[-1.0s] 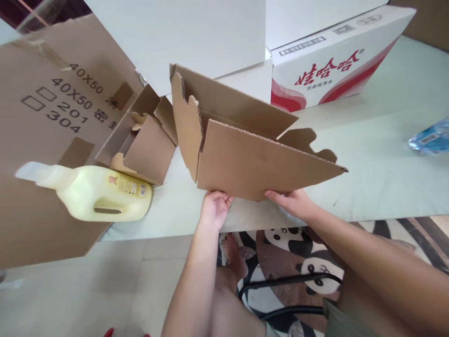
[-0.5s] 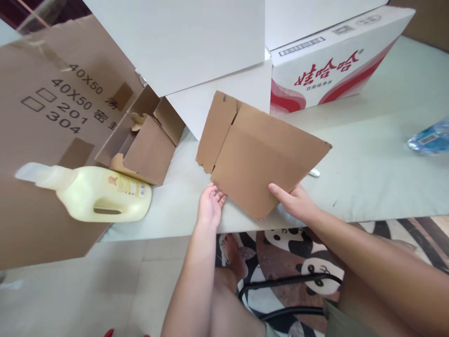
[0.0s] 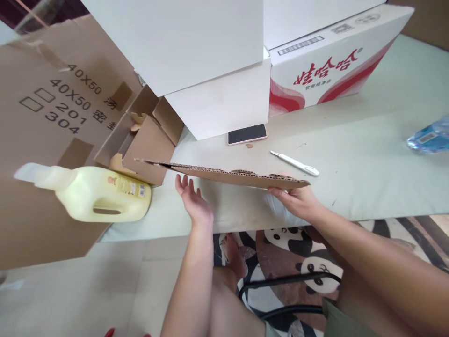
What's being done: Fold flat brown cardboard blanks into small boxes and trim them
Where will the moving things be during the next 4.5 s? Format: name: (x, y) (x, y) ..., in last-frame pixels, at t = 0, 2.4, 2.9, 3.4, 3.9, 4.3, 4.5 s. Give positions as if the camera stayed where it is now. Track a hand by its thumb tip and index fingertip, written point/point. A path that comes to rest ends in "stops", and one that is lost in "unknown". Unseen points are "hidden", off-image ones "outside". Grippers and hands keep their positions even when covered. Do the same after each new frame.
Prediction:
brown cardboard box blank: (224, 174) hidden (229, 184) (240, 177) (242, 173) (238, 163) (236, 163)
white craft knife: (295, 163) (295, 163) (295, 163) (295, 163) (295, 163) (295, 163) (286, 170)

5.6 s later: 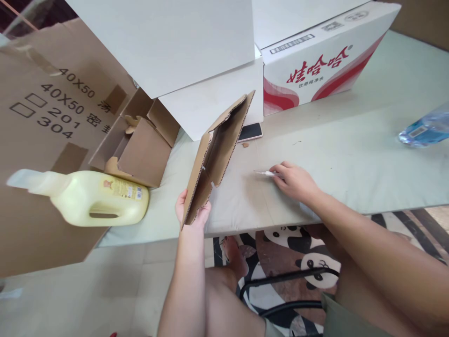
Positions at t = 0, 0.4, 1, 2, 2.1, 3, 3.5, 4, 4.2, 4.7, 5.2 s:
brown cardboard box blank: (216, 157) (216, 157) (220, 161) (220, 159) (220, 159) (219, 159) (219, 159) (221, 160) (221, 160) (225, 165) (225, 165)
white craft knife: (271, 174) (271, 174) (267, 177) (266, 178) (266, 178) (266, 178) (266, 178) (266, 179) stops
left hand: (189, 190)/(191, 182) (190, 190)/(192, 182) (192, 191)/(195, 184) (191, 191)/(193, 184) (191, 191)/(193, 185) (191, 191)/(192, 186) (190, 191)/(193, 184) (192, 190)/(195, 183) (193, 190)/(196, 183) (196, 189)/(200, 185) (196, 189)/(201, 186)
right hand: (274, 175)/(270, 174) (274, 175)/(270, 174) (272, 178)/(267, 177) (271, 178)/(265, 177) (271, 179)/(266, 177) (271, 179)/(265, 178) (271, 179)/(265, 178) (270, 180)/(265, 178) stops

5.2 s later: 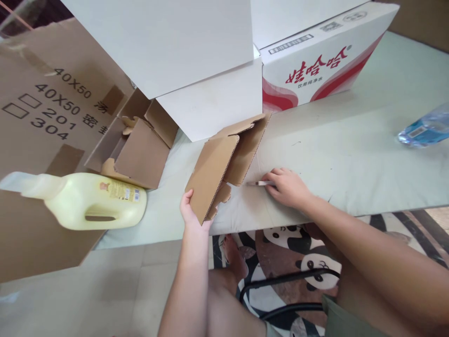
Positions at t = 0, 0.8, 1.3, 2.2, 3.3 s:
brown cardboard box blank: (224, 167) (227, 168) (228, 169) (229, 171) (216, 171)
white craft knife: (264, 183) (263, 185) (262, 185) (262, 185) (269, 168)
right hand: (268, 184)/(263, 182) (267, 186)/(261, 185) (267, 187)/(261, 185) (267, 187)/(261, 185) (272, 170)/(267, 175)

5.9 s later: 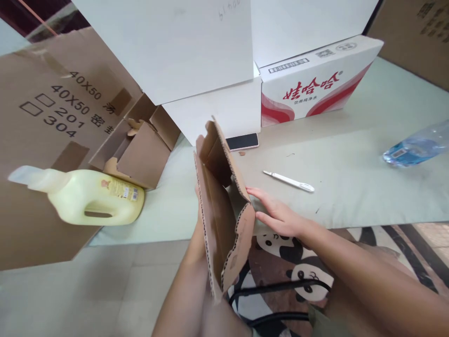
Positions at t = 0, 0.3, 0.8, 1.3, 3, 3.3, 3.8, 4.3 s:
brown cardboard box blank: (223, 206) (224, 194) (211, 199) (241, 174) (241, 166) (217, 162) (374, 111) outside
right hand: (257, 215)/(245, 191) (249, 212)/(241, 185) (243, 195)/(243, 177) (279, 170)/(285, 151) (259, 180)/(264, 172) (265, 185)/(263, 186) (437, 158)/outside outside

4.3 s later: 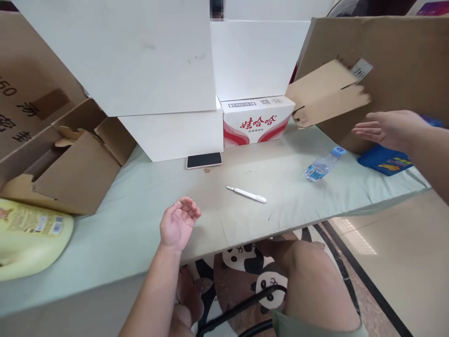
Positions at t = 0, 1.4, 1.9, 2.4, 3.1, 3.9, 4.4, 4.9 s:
brown cardboard box blank: (326, 94) (296, 124) stops
small taped brown cardboard box: (63, 170) (157, 203) (188, 226) (185, 242) (172, 238) (200, 205) (191, 195) (171, 184)
left hand: (179, 203)/(188, 204) (23, 271)/(36, 258) (92, 229)/(110, 222) (117, 216)/(128, 212) (107, 219)/(118, 206) (157, 211)/(181, 212) (148, 214)/(172, 207) (137, 215)/(161, 199)
right hand: (366, 115)/(366, 122) (148, 203)/(148, 193) (199, 209)/(204, 205) (199, 248)/(185, 224) (210, 214)/(197, 209) (219, 209)/(203, 202) (222, 200)/(203, 203) (241, 199)/(238, 199)

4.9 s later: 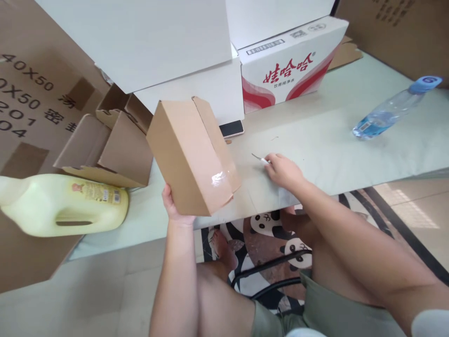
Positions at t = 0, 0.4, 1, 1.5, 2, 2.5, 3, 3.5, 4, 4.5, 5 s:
small taped brown cardboard box: (193, 156) (195, 155) (193, 153) (196, 155) (193, 154) (188, 151) (192, 150) (215, 158) (219, 156) stops
white craft knife: (265, 162) (249, 174) (251, 172) (251, 170) (250, 172) (249, 177) (251, 180) hidden hidden hidden hidden
left hand: (166, 184)/(185, 169) (172, 180)/(186, 169) (169, 181)/(183, 170) (173, 182)/(183, 171) (170, 183)/(183, 172) (167, 180)/(179, 167) (172, 177)/(185, 163) (186, 174)/(199, 172) stops
right hand: (266, 165)/(263, 166) (253, 178)/(244, 182) (257, 175)/(246, 174) (257, 174)/(245, 174) (254, 176)/(244, 178) (252, 180)/(244, 183) (257, 181)/(251, 172) (249, 183)/(246, 160) (254, 181)/(244, 164) stops

